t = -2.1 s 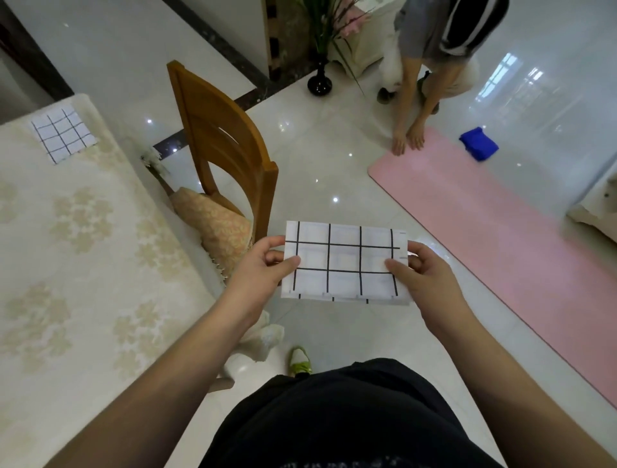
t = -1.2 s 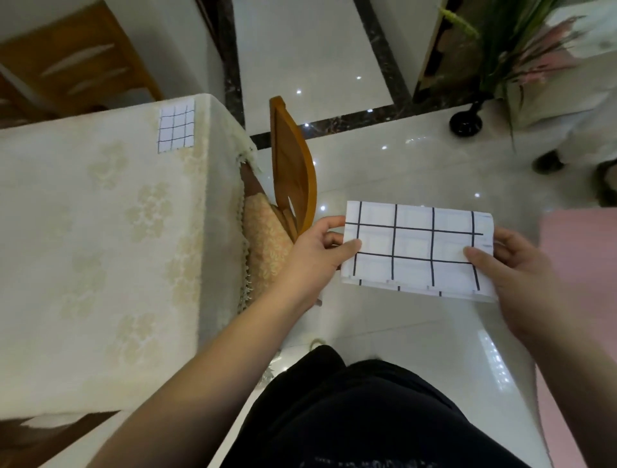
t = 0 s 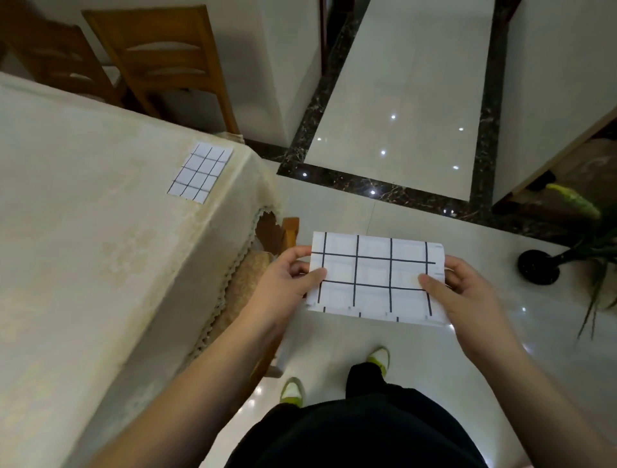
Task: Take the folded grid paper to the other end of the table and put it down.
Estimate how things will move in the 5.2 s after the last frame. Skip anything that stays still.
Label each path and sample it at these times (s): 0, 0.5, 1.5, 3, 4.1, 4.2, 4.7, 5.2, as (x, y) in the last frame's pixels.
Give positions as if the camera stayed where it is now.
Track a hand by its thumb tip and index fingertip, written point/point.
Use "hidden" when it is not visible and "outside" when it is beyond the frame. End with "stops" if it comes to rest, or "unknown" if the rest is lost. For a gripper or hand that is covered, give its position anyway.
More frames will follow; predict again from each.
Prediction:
small folded white grid paper: (377, 277) (418, 217) (333, 120) (208, 176) (210, 182) (210, 182) (211, 185) (207, 179)
left hand: (324, 271)/(322, 251) (376, 211)/(369, 195) (302, 118)/(292, 111) (178, 189)/(175, 192) (191, 179)/(176, 175) (190, 178)/(176, 176) (197, 191)/(167, 194) (182, 180)/(159, 189)
right hand: (422, 276)/(424, 256) (468, 206)/(468, 186) (358, 90)/(354, 80) (214, 147)/(211, 145) (193, 172)/(185, 173) (195, 174)/(186, 173) (207, 161)/(197, 151) (205, 150)/(187, 141)

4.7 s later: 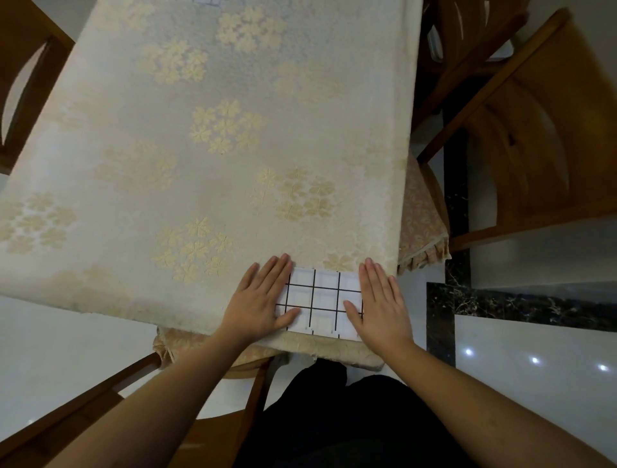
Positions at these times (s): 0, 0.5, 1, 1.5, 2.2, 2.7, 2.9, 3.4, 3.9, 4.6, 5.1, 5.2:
left hand: (296, 306)/(286, 263) (297, 293)/(287, 254) (357, 350)/(337, 328) outside outside outside outside outside outside outside outside outside
right hand: (348, 300)/(367, 270) (359, 299)/(371, 262) (417, 367)/(423, 319) outside outside outside outside outside outside outside outside outside

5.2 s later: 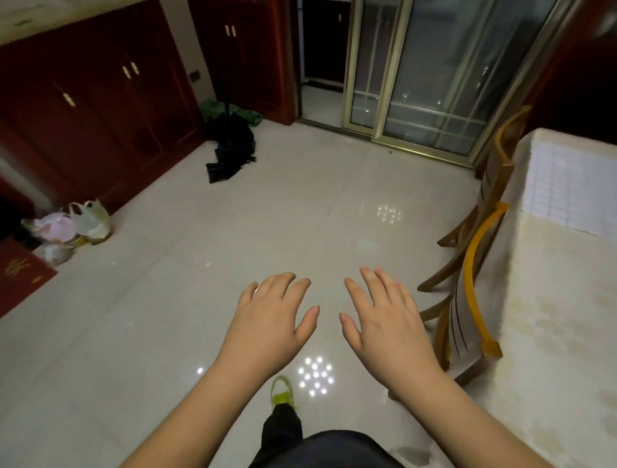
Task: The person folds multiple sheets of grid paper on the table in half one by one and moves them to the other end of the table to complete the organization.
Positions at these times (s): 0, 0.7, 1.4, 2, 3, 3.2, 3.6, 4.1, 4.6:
left hand: (313, 306)/(303, 287) (338, 169)/(336, 161) (430, 116)/(425, 113) (430, 82)/(427, 86) (500, 29)/(501, 38) (515, 27)/(514, 36) (533, 23)/(534, 29) (589, 30)/(590, 39) outside
right hand: (347, 314)/(357, 286) (362, 169)/(374, 168) (444, 122)/(451, 125) (439, 87)/(445, 93) (501, 49)/(505, 56) (516, 36)/(524, 38) (535, 36)/(545, 39) (576, 56)/(589, 57) outside

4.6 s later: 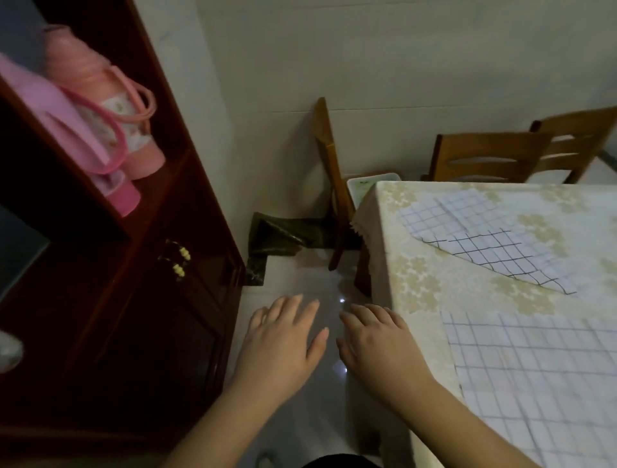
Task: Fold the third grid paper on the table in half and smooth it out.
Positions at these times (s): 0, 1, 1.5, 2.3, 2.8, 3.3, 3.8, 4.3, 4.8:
rectangular white grid paper sheet: (541, 386) (541, 386) (541, 386) (549, 403) (511, 362) (508, 365) (502, 365) (492, 369) (488, 367)
left hand: (326, 327)/(317, 295) (415, 273)/(420, 269) (503, 325)/(516, 325) (440, 328)/(472, 330) (409, 294)/(431, 296) (454, 315)/(475, 327) (455, 309)/(475, 307) (495, 331)/(524, 329) (547, 338)/(564, 346)
right hand: (339, 340)/(347, 322) (432, 296)/(453, 291) (509, 335)/(534, 340) (450, 360)/(489, 377) (425, 327)/(454, 341) (457, 328)/(479, 337) (475, 371)/(511, 392) (510, 354)/(550, 374) (553, 350)/(571, 354)

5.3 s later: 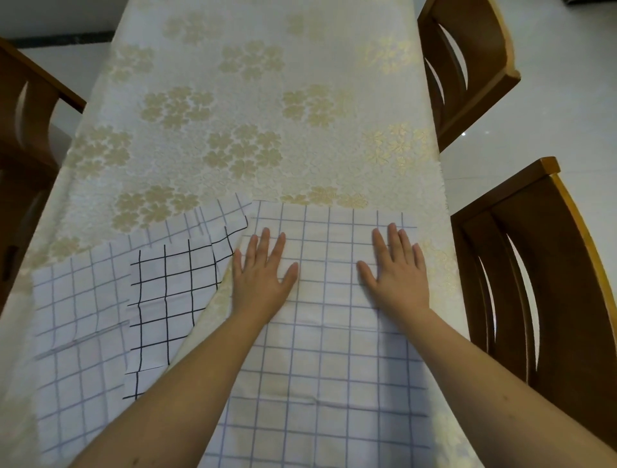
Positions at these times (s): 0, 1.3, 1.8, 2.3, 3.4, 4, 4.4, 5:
rectangular white grid paper sheet: (323, 328) (317, 355) (313, 395) (286, 426) (323, 315) (326, 304) stops
left hand: (295, 268)/(281, 236) outside/(269, 441) outside outside (269, 245)/(271, 243) (277, 236)/(279, 234) (287, 256)/(298, 240) (286, 316)/(295, 284)
right hand: (364, 261)/(380, 230) outside/(332, 430) outside outside (405, 279)/(397, 277) (392, 264)/(387, 256) (381, 274)/(387, 249) (351, 335)/(370, 299)

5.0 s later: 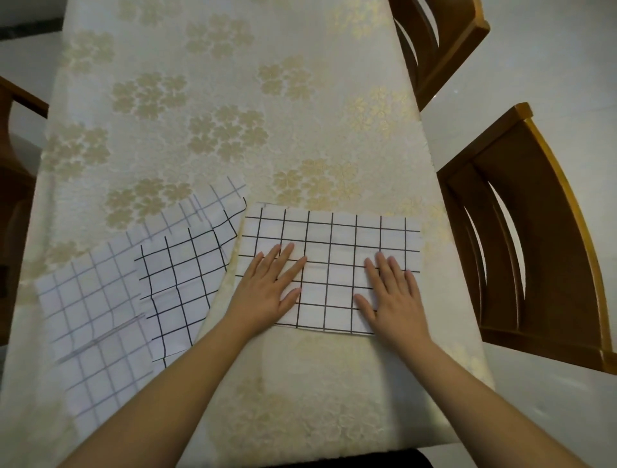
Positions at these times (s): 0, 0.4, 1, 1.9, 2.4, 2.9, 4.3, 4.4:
rectangular white grid paper sheet: (329, 269) (337, 269) (332, 271) (333, 277) (328, 295) (340, 338) (337, 351) (337, 352)
left hand: (297, 286)/(300, 256) (299, 291)/(303, 262) (308, 304)/(306, 267) (301, 351)/(306, 321) (288, 361)/(295, 324) (271, 348)/(279, 319) (301, 402)/(306, 360) (292, 398)/(296, 356)
right hand: (359, 294)/(372, 259) (359, 291)/(370, 257) (356, 310)/(377, 275) (352, 361)/(360, 323) (336, 391)/(345, 341) (291, 440)/(305, 396) (369, 409)/(380, 368) (370, 414)/(381, 371)

